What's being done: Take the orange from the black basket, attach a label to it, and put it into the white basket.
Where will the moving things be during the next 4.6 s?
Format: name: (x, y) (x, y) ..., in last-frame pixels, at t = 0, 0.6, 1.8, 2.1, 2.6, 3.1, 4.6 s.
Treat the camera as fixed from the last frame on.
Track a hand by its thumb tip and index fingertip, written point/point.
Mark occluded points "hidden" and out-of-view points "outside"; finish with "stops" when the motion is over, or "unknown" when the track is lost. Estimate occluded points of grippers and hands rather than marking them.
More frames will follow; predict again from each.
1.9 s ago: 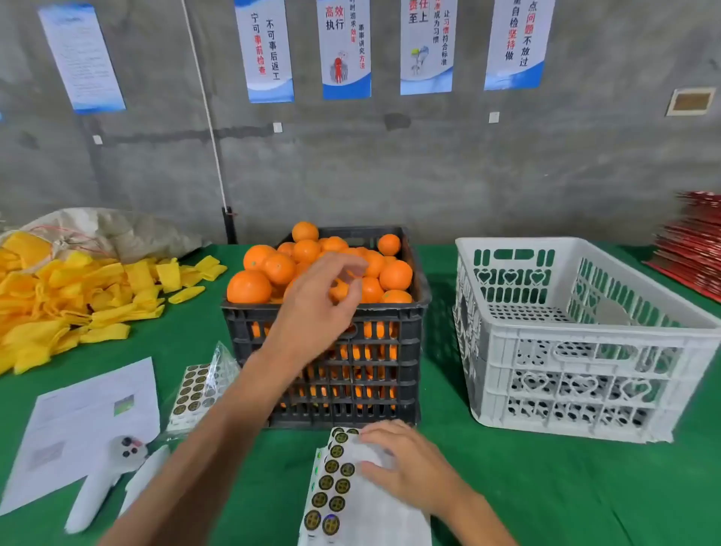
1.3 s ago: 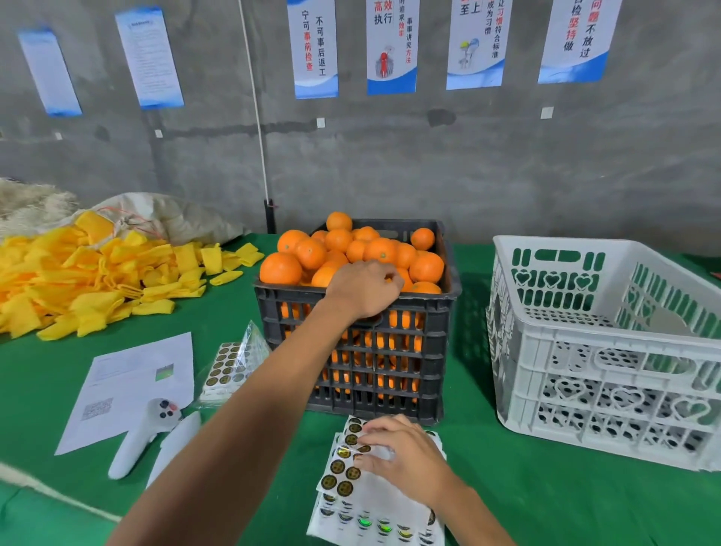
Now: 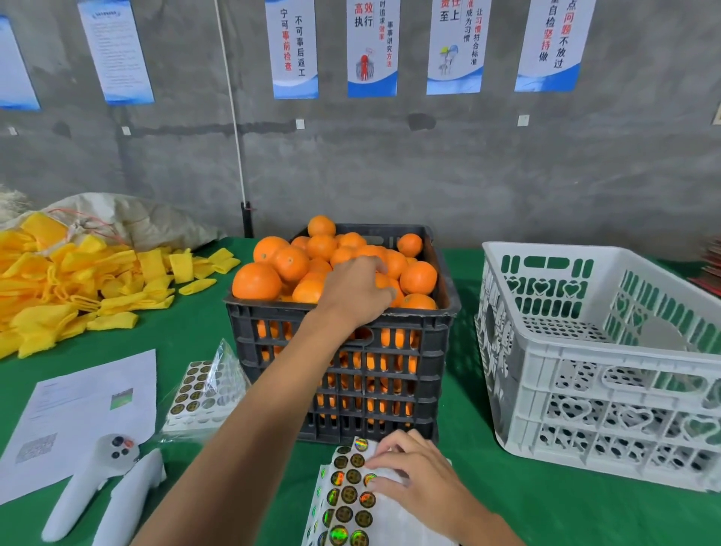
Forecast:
orange: (379, 283) (379, 284) (377, 285) (376, 284) (402, 263) (420, 261) hidden
sheet of round stickers: (389, 501) (400, 504) (401, 505) (406, 505) (417, 480) (417, 480) (404, 506)
round holographic sticker: hidden hidden hidden (373, 461) (414, 247) hidden hidden
left hand: (393, 289)/(382, 264) (395, 286)/(383, 258) (394, 286)/(381, 260) (395, 287)/(382, 262) (397, 243)/(396, 229) (429, 243)/(420, 228) (395, 283)/(356, 273)
right hand: (364, 478)/(359, 459) (372, 479)/(370, 464) (394, 487)/(359, 464) (378, 470)/(371, 468) (425, 239)/(417, 236) (414, 292)/(432, 237) (380, 489)/(375, 467)

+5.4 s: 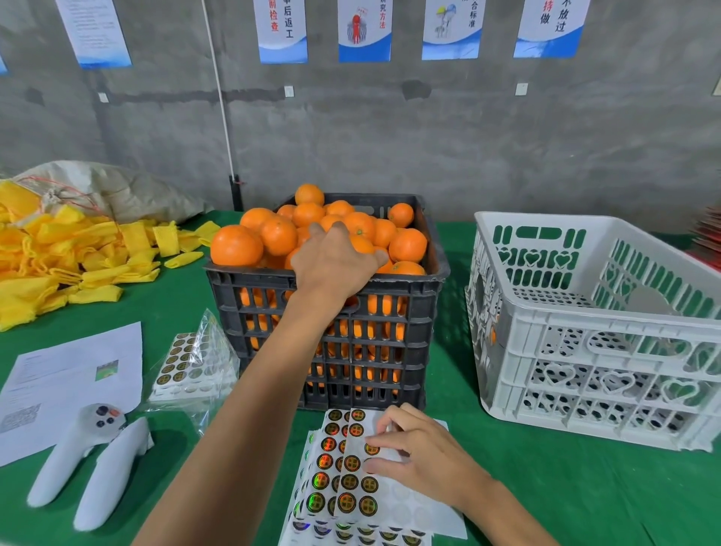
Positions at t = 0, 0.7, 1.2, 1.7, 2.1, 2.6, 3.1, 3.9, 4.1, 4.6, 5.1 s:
orange: (357, 248) (359, 248) (358, 245) (354, 240) (428, 227) (488, 284) (548, 341) stops
orange: hidden hidden hidden hidden hidden (375, 261) (376, 244) (376, 246) (376, 246) (377, 245) (385, 237)
round holographic sticker: (372, 447) (370, 444) (422, 253) hidden hidden hidden hidden hidden hidden hidden hidden
round holographic sticker: hidden hidden hidden hidden hidden hidden (370, 461) (368, 460) (366, 456) (384, 395) hidden
left hand: (383, 250)/(342, 235) (384, 248)/(342, 232) (383, 247)/(344, 232) (369, 246)/(351, 220) (378, 251)/(392, 216) (305, 219)/(293, 204) (401, 244)/(383, 222) (401, 246)/(377, 226) (401, 245)/(377, 225) (401, 243)/(378, 224) (395, 204)/(385, 212)
right hand: (363, 460)/(360, 439) (371, 437)/(365, 440) (432, 255)/(431, 261) (374, 233)/(382, 265) (408, 237)/(437, 212) (524, 269)/(518, 251) (404, 391)/(408, 394) (360, 469)/(352, 448) (362, 463)/(353, 450) (389, 395)/(382, 403) (416, 222)/(417, 227)

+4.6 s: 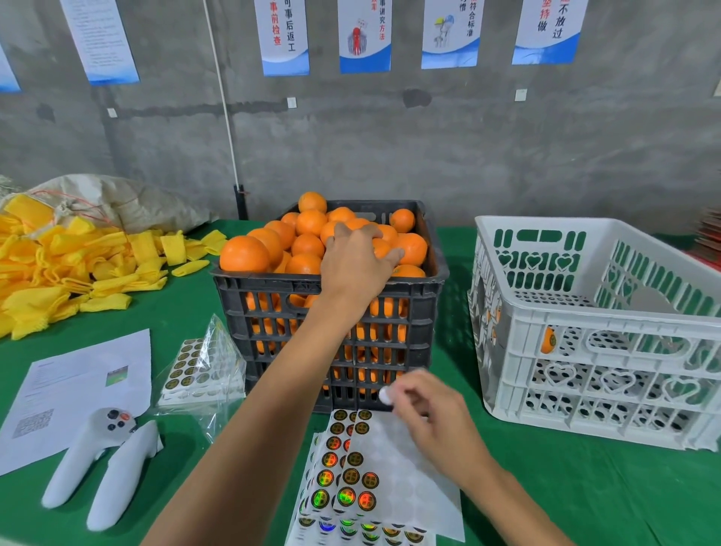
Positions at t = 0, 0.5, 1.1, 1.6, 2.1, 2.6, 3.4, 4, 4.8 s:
orange: (379, 250) (385, 241) (515, 234) hidden hidden hidden hidden hidden hidden
left hand: (401, 248)/(379, 229) (394, 210)/(386, 218) (303, 237)/(289, 225) (332, 242)/(322, 220) (379, 257)/(367, 250) stops
right hand: (392, 395)/(385, 404) (415, 227)/(416, 231) (508, 250)/(517, 218) (458, 278)/(453, 266) (356, 479)/(347, 439) (351, 454)/(346, 448) (348, 444)/(349, 449) (349, 459)/(343, 445) (350, 442)/(348, 447)

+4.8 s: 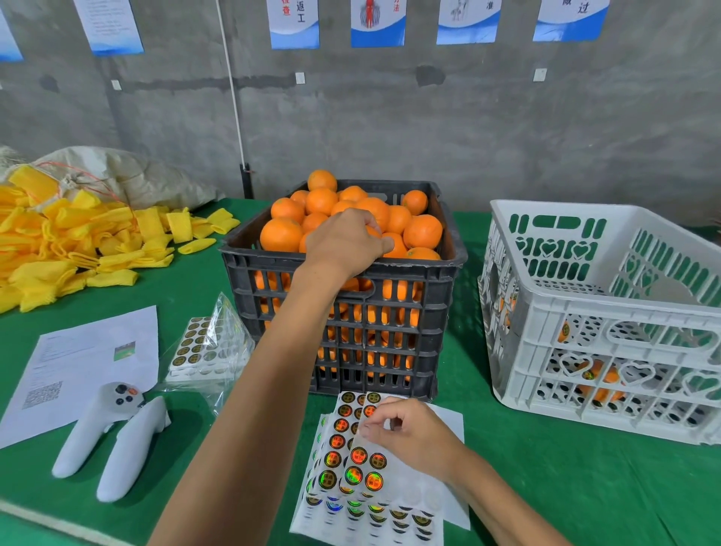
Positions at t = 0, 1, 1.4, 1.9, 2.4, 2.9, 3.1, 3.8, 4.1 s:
orange: (367, 233) (425, 205) (533, 235) hidden hidden hidden hidden hidden hidden
orange: (422, 232) (428, 230) (430, 229) (421, 216) (372, 375) (359, 397) (365, 402) (359, 399) (358, 398)
sheet of round stickers: (406, 458) (419, 431) (419, 431) (419, 431) (405, 459) (400, 454) (404, 455) stops
left hand: (394, 235)/(380, 233) (415, 162)/(414, 190) (431, 241)/(441, 221) (448, 230)/(432, 177) (392, 387)/(378, 342) (370, 394)/(363, 364) (379, 401)/(369, 369) (369, 395)/(361, 368) (367, 397)/(361, 370)
right hand: (359, 424)/(356, 429) (408, 219)/(437, 184) (516, 244)/(555, 213) (463, 273)/(457, 266) (376, 449)/(367, 441) (372, 465)/(362, 449) (376, 458)/(364, 449) (370, 473)/(365, 457) (374, 451)/(369, 451)

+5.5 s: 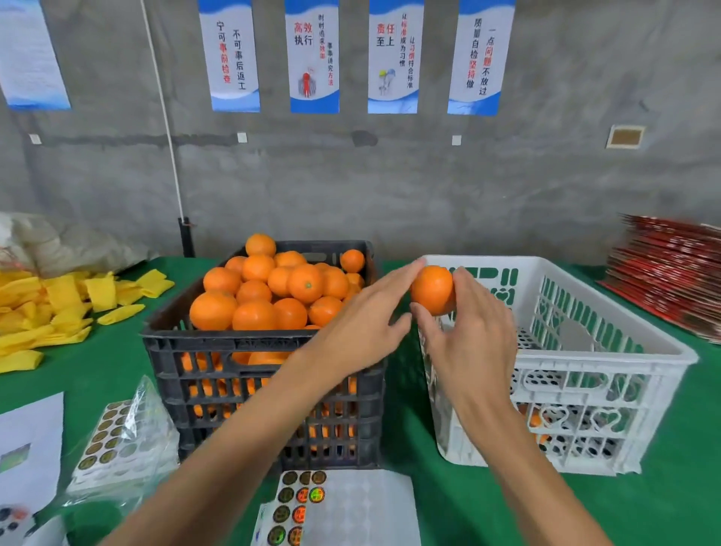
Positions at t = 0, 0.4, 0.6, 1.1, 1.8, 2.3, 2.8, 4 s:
orange: (433, 289) (467, 309) hidden hidden hidden hidden hidden hidden
orange: (306, 283) (310, 284) (322, 273) (318, 429) (310, 467) (330, 477) (330, 456) (447, 330)
orange: (326, 312) (326, 312) (326, 312) (326, 312) (326, 312) (326, 312) (326, 312) (340, 298)
sheet of round stickers: (360, 511) (360, 511) (360, 511) (356, 538) outside outside (387, 526) (387, 526)
left hand: (406, 316)/(421, 258) (311, 294)/(333, 278) (335, 288)/(342, 255) (314, 439)/(310, 398) (307, 462)/(307, 438) (330, 477)/(329, 444) (327, 455)/(329, 428) (342, 314)/(341, 280)
right hand: (418, 309)/(461, 276) (406, 327)/(412, 309) (376, 350)/(380, 327) (311, 532)/(308, 508) (328, 511)/(344, 490) (352, 484)/(348, 496) (348, 467)/(347, 441) (411, 366)/(406, 348)

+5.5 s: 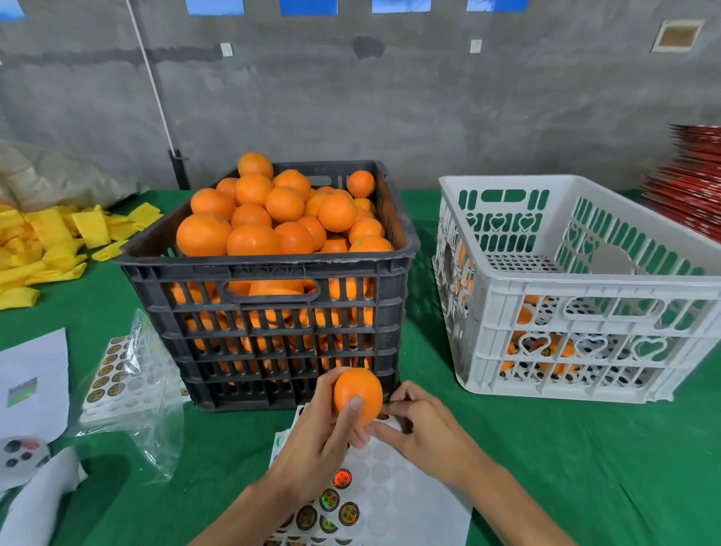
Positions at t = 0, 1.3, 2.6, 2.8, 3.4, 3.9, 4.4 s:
orange: (357, 395) (417, 316) hidden hidden hidden hidden hidden
orange: (204, 235) (204, 235) (290, 252) (297, 330) (335, 418) (335, 418) (343, 393)
sheet of round stickers: (411, 490) (405, 459) (389, 486) (389, 477) (404, 497) (401, 486) (384, 486)
left hand: (357, 402)/(353, 371) (433, 322)/(401, 272) (319, 270)/(288, 218) (322, 344)/(294, 293) (355, 442)/(352, 391) (350, 443)/(352, 389) (360, 420)/(349, 351)
right hand: (366, 423)/(370, 406) (399, 343)/(448, 286) (366, 444)/(374, 422) (384, 424)/(404, 422) (353, 445)/(353, 417) (373, 403)/(371, 412) (343, 424)/(354, 373)

